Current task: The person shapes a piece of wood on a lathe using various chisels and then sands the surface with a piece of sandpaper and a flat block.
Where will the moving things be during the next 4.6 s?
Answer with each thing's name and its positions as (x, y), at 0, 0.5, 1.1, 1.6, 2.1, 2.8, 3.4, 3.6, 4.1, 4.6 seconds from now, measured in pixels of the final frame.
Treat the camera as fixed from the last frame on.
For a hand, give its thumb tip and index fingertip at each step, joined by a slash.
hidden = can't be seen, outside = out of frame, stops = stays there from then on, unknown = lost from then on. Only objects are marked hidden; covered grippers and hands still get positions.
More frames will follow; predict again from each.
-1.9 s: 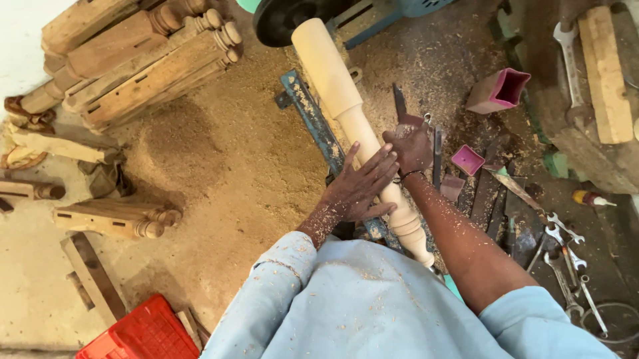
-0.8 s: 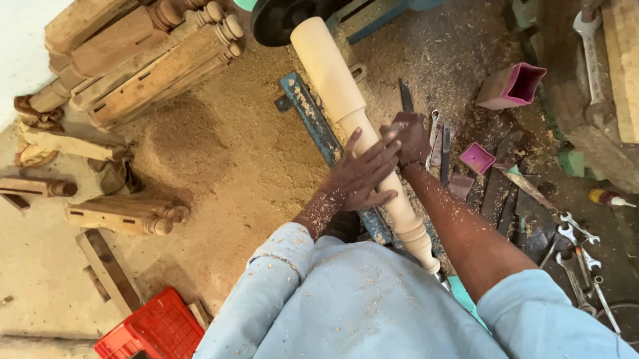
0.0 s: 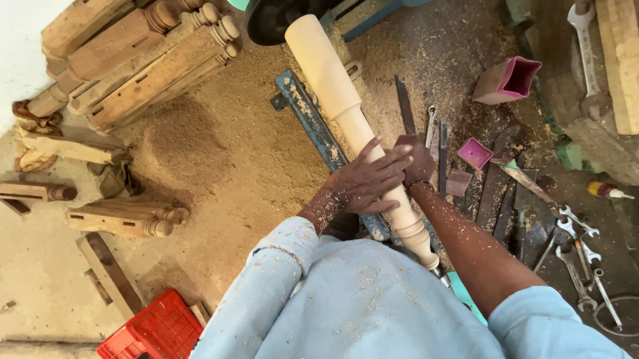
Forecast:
reddish-brown sandpaper strip: (405, 141) (405, 140) (402, 115) (404, 142) (403, 116) (379, 193) (368, 202) (369, 205) (373, 189) (377, 198)
left hand: (397, 205)/(400, 173) (398, 204)/(401, 172) (407, 193)/(398, 161) (402, 205)/(400, 173) (406, 193)/(398, 163) (353, 214)/(336, 203) (360, 212)/(338, 221) (362, 213)/(345, 220) (370, 199)/(356, 206) (373, 207)/(359, 205)
right hand: (389, 151)/(400, 155) (389, 152)/(402, 147) (377, 123)/(400, 112) (391, 145)/(411, 136) (385, 122)/(404, 114) (411, 154)/(421, 147) (394, 158)/(401, 169) (395, 161)/(401, 172) (394, 149)/(398, 160) (399, 157)/(403, 171)

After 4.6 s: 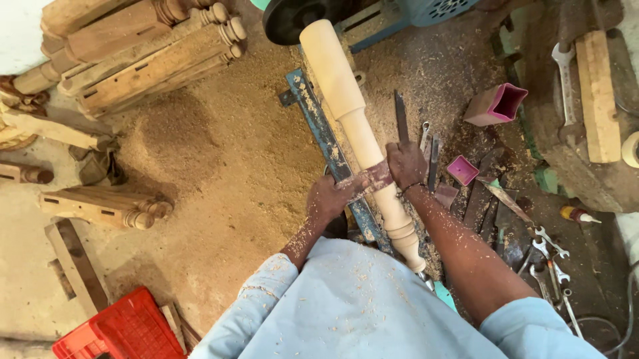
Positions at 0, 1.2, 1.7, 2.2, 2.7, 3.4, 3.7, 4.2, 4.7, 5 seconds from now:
reddish-brown sandpaper strip: (368, 181) (373, 196) (367, 159) (365, 132) (367, 130) (369, 145) (370, 151) (372, 162) (374, 166) (374, 167)
left hand: (366, 184)/(351, 184) (370, 198)/(356, 191) (365, 161)/(347, 159) (363, 131)/(339, 138) (367, 130)/(335, 139) (370, 147)/(352, 146) (371, 152)/(353, 151) (373, 164)/(348, 162) (375, 167)/(351, 174) (376, 168)/(353, 166)
right hand: (392, 144)/(394, 159) (395, 166)/(396, 167) (390, 123)/(394, 136) (389, 100)/(390, 118) (391, 102)/(393, 118) (390, 110)/(393, 130) (391, 117)/(392, 135) (394, 127)/(395, 146) (394, 131)/(398, 143) (394, 133)/(397, 145)

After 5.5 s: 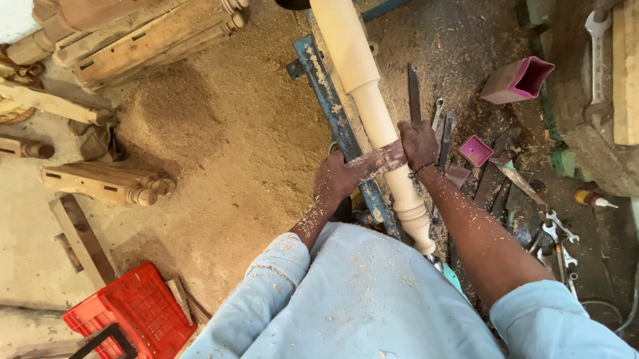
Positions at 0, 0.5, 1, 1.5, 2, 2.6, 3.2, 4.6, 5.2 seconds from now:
right hand: (400, 129)/(405, 137) (402, 128)/(406, 142) (403, 128)/(406, 147) (402, 134)/(406, 145) (403, 131)/(406, 145) (402, 132)/(404, 151) (400, 128)/(402, 147) (400, 112)/(402, 132) (405, 113)/(408, 130)

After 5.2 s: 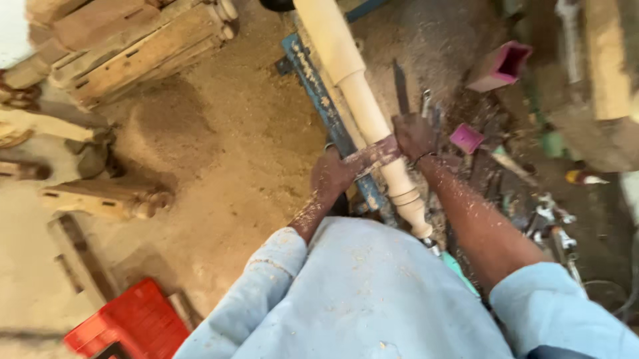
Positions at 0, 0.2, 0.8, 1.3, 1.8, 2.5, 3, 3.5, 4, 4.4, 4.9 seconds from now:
reddish-brown sandpaper strip: (374, 156) (383, 156) (364, 167) (363, 170) (367, 183) (360, 140) (367, 166) (368, 176) (347, 127) (348, 129) (360, 152)
left hand: (374, 161)/(348, 159) (369, 163)/(349, 161) (356, 161)/(349, 160) (356, 160)/(349, 173) (361, 176)/(346, 165) (354, 131)/(326, 120) (361, 157)/(330, 144) (362, 167)/(332, 154) (340, 118)/(306, 110) (344, 118)/(309, 109) (356, 140)/(323, 130)
right hand: (397, 119)/(401, 135) (425, 113)/(429, 117) (352, 156)/(380, 153) (354, 153)/(383, 162) (365, 172)/(372, 169) (363, 128)/(359, 123) (365, 153)/(381, 162) (366, 166)/(372, 168) (344, 111)/(349, 116) (346, 111)/(356, 117) (360, 138)/(364, 142)

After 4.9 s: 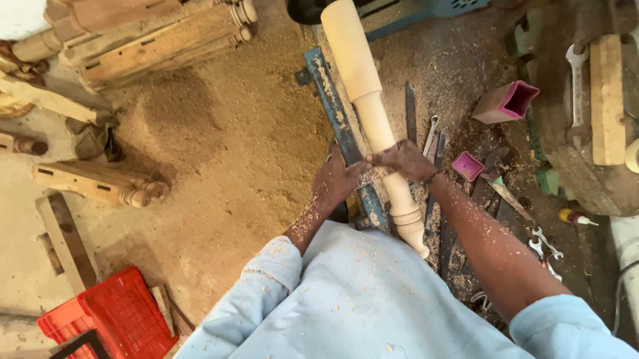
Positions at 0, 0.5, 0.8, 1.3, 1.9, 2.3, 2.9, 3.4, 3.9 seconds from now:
reddish-brown sandpaper strip: (370, 174) (373, 178) (374, 175) (371, 146) (375, 189) (379, 199) (376, 190) (367, 140) (370, 167)
left hand: (369, 162)/(336, 148) (371, 165)/(340, 151) (373, 163)/(341, 150) (369, 137)/(330, 123) (374, 178)/(339, 156) (380, 186)/(345, 172) (376, 179)/(339, 160) (366, 126)/(324, 105) (373, 153)/(332, 130)
right hand: (372, 160)/(374, 164) (379, 170)/(367, 167) (378, 163)/(373, 164) (374, 131)/(366, 131) (375, 177)/(374, 179) (380, 188)/(380, 191) (378, 178)/(377, 182) (368, 122)/(368, 125) (373, 158)/(362, 154)

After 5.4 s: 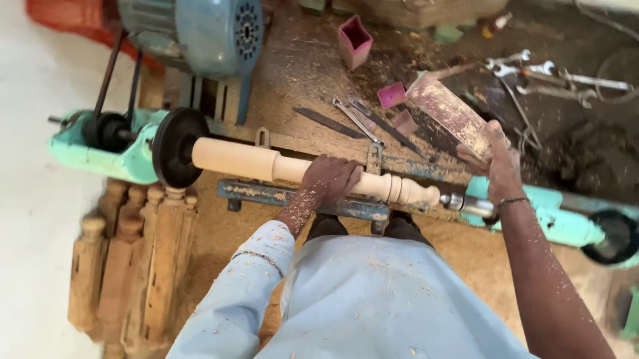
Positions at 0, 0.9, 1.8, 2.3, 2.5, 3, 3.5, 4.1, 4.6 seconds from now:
reddish-brown sandpaper strip: (449, 115) (484, 166) (470, 228) (444, 243) (435, 248) (430, 243) (414, 197) (428, 258) (429, 255)
left hand: (360, 170)/(351, 170) (352, 178)/(338, 182) (339, 178)/(327, 182) (339, 174)/(326, 182) (339, 174)/(325, 183) (338, 175)/(326, 179) stops
right hand: (492, 126)/(474, 132) (516, 181)/(543, 189) (511, 171)/(509, 167) (465, 177)/(461, 175) (441, 179)/(439, 182) (449, 197)/(444, 212) (413, 197)/(415, 202) (447, 213)/(445, 227) (445, 201)/(449, 192)

